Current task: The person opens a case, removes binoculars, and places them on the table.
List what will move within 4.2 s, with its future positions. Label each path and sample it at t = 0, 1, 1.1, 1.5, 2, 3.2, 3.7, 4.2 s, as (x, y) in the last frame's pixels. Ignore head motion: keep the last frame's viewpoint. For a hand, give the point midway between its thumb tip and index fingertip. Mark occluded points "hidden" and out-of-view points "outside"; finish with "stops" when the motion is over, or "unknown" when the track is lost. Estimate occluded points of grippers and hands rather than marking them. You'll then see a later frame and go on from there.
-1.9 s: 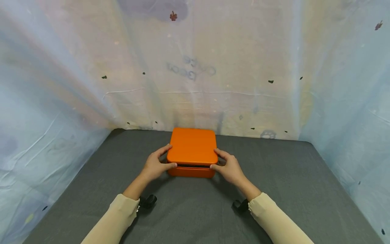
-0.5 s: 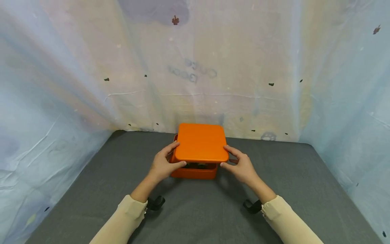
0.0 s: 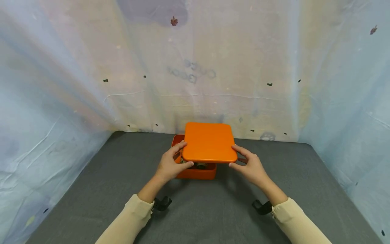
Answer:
orange square lid: (209, 142) (226, 143) (228, 143) (234, 144) (241, 145) (253, 152) (256, 155) (255, 158)
left hand: (187, 153) (204, 155) (206, 155) (211, 157) (219, 158) (233, 163) (236, 166) (236, 167)
right hand: (229, 156) (246, 157) (248, 157) (255, 159) (263, 160) (275, 166) (276, 168) (275, 171)

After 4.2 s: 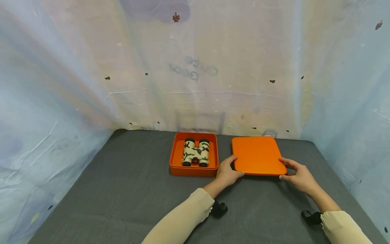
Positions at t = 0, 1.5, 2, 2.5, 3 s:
left hand: (239, 165) (238, 168) (242, 168) (248, 173) (237, 171)
right hand: (277, 168) (275, 173) (273, 171) (272, 163) (266, 162)

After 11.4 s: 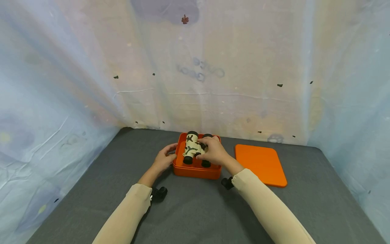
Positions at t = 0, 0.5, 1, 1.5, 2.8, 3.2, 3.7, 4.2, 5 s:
camouflage binoculars: (199, 148) (200, 150) (203, 151) (208, 156) (223, 174) (226, 182) (227, 187) (229, 192) (228, 197)
right hand: (193, 149) (195, 150) (198, 152) (203, 156) (219, 176) (222, 185) (225, 190) (226, 195) (225, 199)

